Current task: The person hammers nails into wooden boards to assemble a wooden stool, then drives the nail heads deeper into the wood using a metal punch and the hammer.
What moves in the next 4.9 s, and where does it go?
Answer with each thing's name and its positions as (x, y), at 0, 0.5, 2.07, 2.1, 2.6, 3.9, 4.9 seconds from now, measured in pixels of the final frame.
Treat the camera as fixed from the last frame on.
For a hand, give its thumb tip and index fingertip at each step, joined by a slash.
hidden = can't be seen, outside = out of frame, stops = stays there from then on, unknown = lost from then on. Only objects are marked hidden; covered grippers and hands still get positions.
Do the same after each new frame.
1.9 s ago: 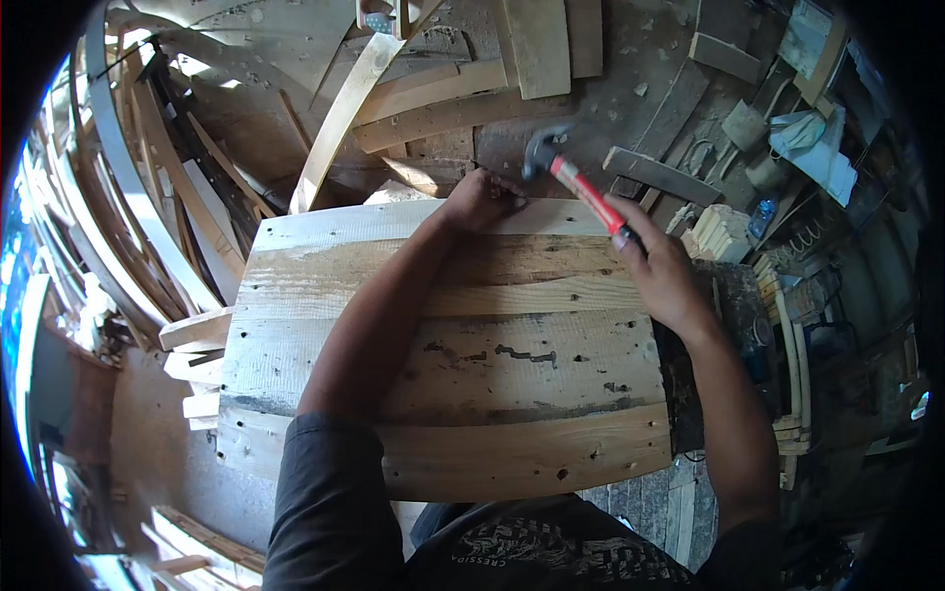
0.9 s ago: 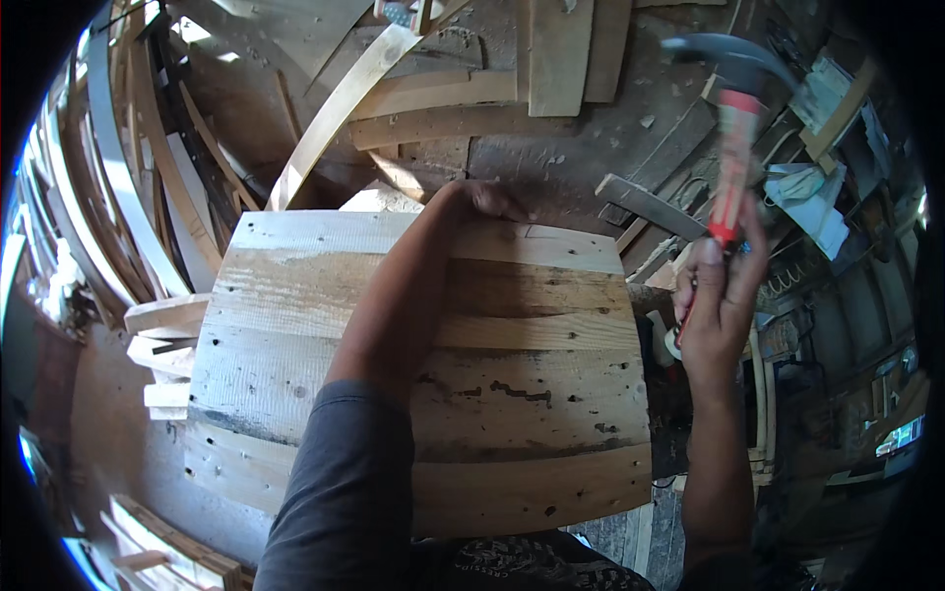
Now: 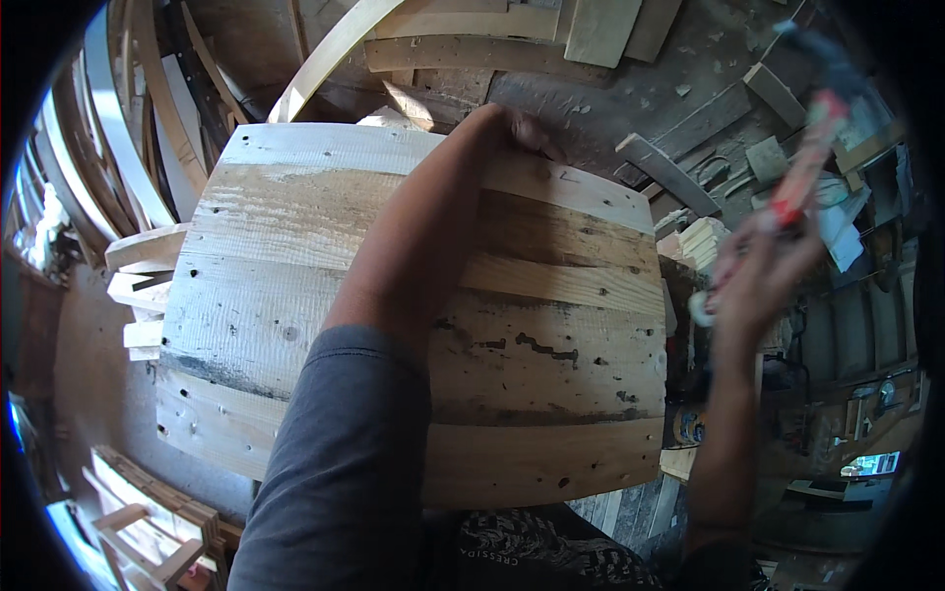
red-handled claw hammer: (802, 170) (670, 203) (606, 329) stops
left hand: (553, 173)/(565, 161) (573, 173)/(560, 165) (475, 96)/(468, 94) (476, 104)/(465, 101) (458, 359)/(435, 342) (730, 419)/(751, 405) (587, 380)/(588, 373)
right hand: (747, 220)/(778, 185) (690, 246)/(717, 205) (703, 397)/(702, 397) (696, 398)/(694, 398) (688, 419)/(692, 411) (752, 383)/(740, 378) (630, 396)/(634, 367)

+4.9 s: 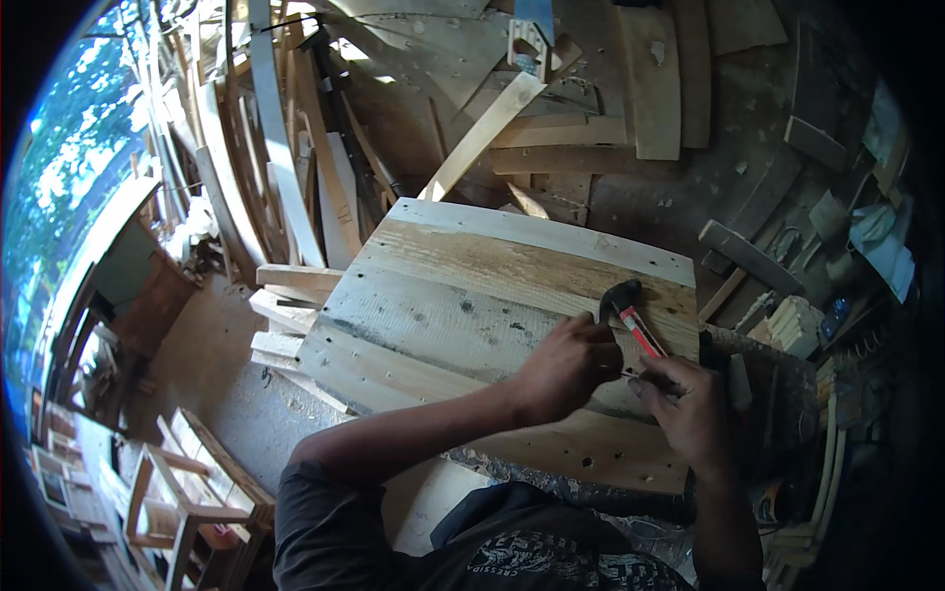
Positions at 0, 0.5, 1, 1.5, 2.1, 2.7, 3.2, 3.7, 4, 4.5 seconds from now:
red-handled claw hammer: (647, 341) (662, 355) (651, 302) (577, 223) (586, 202) (635, 159) (587, 236) (598, 227) (627, 187) (588, 246)
small steel nail: (628, 374) (503, 203) (513, 215) (517, 216) (516, 217) (521, 222) (521, 222) (521, 222) (521, 222) hidden
left hand: (610, 372)/(611, 367) (502, 206)/(502, 206) (515, 222)/(518, 215) (515, 224)/(519, 217) (515, 217)/(520, 209) (528, 219)/(533, 222) (531, 216)/(533, 220) (531, 219)/(539, 219) (535, 219)/(540, 218) (539, 220)/(535, 227)
right hand: (643, 387)/(648, 365) (693, 421)/(709, 399) (672, 345)/(680, 333) (593, 252)/(598, 263) (597, 237)/(603, 229) (618, 210)/(621, 196) (610, 254)/(618, 238) (605, 254)/(612, 231) (630, 230)/(632, 216) (612, 267)/(623, 245)

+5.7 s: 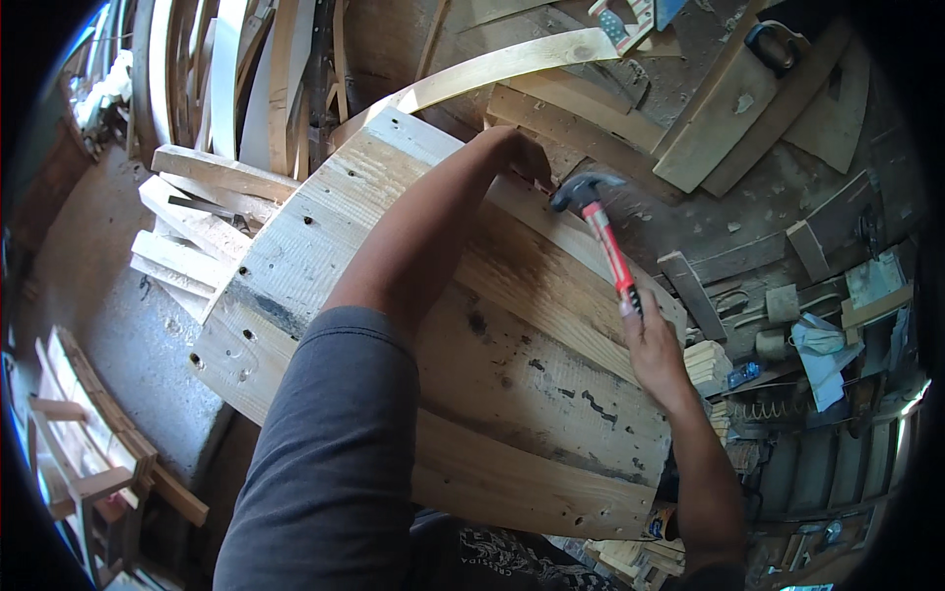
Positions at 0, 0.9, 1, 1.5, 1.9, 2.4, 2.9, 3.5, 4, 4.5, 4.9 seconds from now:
red-handled claw hammer: (611, 251) (615, 269) (613, 270) (583, 189) (544, 172) (583, 135) (638, 118) (538, 177) (570, 139) (671, 87) (671, 87)
small steel nail: hidden (483, 138) (462, 150) (471, 153) (470, 152) (468, 154) (472, 154) (470, 158) (470, 158) (470, 158) hidden
left hand: (548, 197)/(542, 200) (486, 140)/(483, 137) (465, 147)/(465, 141) (474, 159)/(472, 148) (472, 157)/(468, 149) (469, 157)/(467, 149) (456, 146)/(475, 141) (500, 141)/(490, 153) (513, 107)/(483, 151) (513, 112)/(483, 159) (512, 99)/(484, 155)
right hand: (642, 299)/(647, 290) (626, 319)/(634, 318) (624, 324)/(631, 326) (600, 242)/(600, 223) (571, 211)/(576, 185) (585, 201)/(591, 169) (607, 182)/(621, 153) (590, 212)/(599, 176) (604, 192)/(609, 153) (646, 173)/(648, 138) (649, 175)/(661, 139)

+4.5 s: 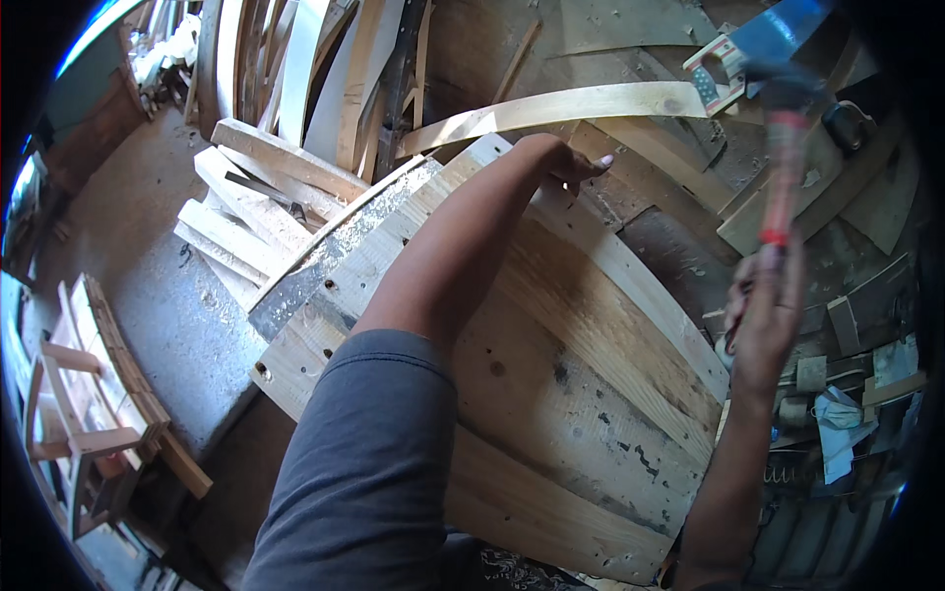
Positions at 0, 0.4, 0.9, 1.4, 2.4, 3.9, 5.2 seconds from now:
red-handled claw hammer: (781, 192) (777, 187) (834, 228) (638, 263) (684, 501) (684, 501) outside
metal punch with round flat head: hidden hidden hidden hidden hidden (639, 590) (691, 541)
left hand: (612, 162)/(573, 201) (614, 149)/(576, 198) (616, 147)/(579, 198) (616, 147)/(584, 192) (547, 103)/(533, 89) outside (675, 561)/(664, 554)
right hand: (741, 263)/(746, 227) (740, 262)/(753, 226) (775, 255)/(783, 230) (665, 303)/(686, 263) (693, 576)/(691, 577) (705, 540)/(717, 517) (759, 589)/(754, 575)

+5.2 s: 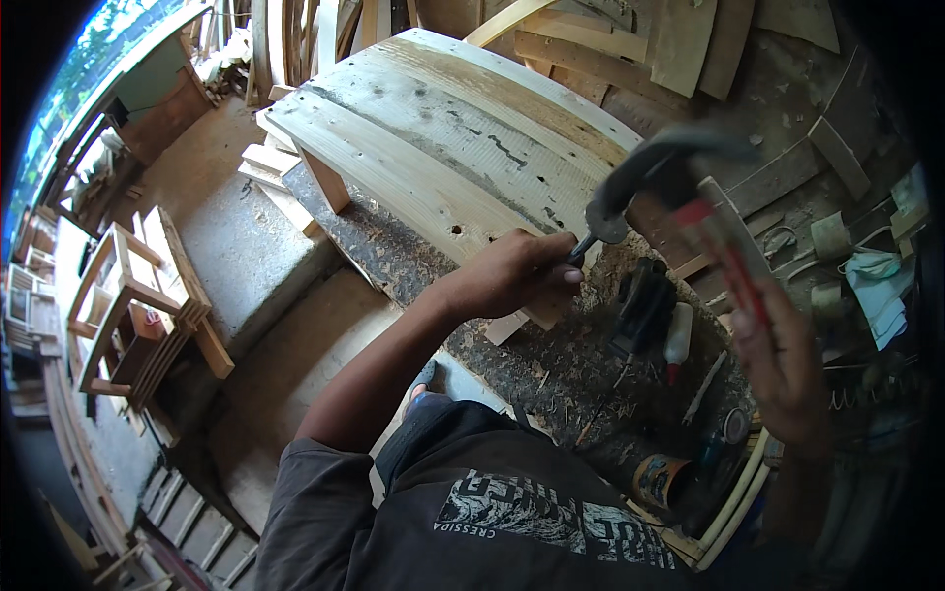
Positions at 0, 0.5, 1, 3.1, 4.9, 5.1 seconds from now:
red-handled claw hammer: (727, 259) (867, 374) (861, 360) (834, 254) (854, 179) (744, 156)
metal punch with round flat head: (589, 241) (609, 245) (597, 242) (627, 175) (652, 141) (652, 143)
left hand: (575, 273)/(562, 271) (584, 275)/(568, 275) (576, 273)/(560, 272) (614, 207)/(604, 209) (641, 162)/(634, 167) (641, 164)/(638, 169)
right hand: (750, 301)/(733, 293) (870, 323)/(855, 292) (848, 327)/(834, 305) (825, 230)/(812, 224) unknown

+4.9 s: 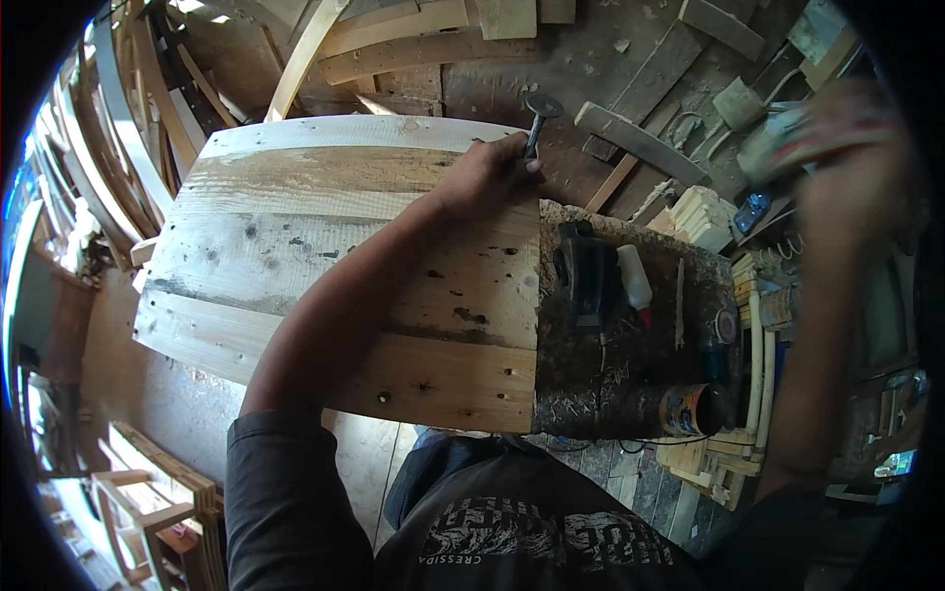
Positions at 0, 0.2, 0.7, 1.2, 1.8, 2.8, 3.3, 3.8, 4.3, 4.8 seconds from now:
red-handled claw hammer: (827, 140) (674, 144) (764, 134) (861, 116) (738, 48) outside outside outside outside outside
metal punch with round flat head: (534, 133) (534, 135) (536, 97) (540, 94) (523, 96) (440, 77) (443, 84) (456, 79) (396, 62) (344, 65)
left hand: (533, 166)/(527, 172) (533, 167)/(531, 171) (539, 122)/(530, 125) (539, 117)/(537, 122) (531, 123)/(524, 126) (444, 105)/(445, 107) (447, 107)/(441, 110) (458, 105)/(452, 107) (413, 79)/(414, 77) (347, 75)/(353, 79)

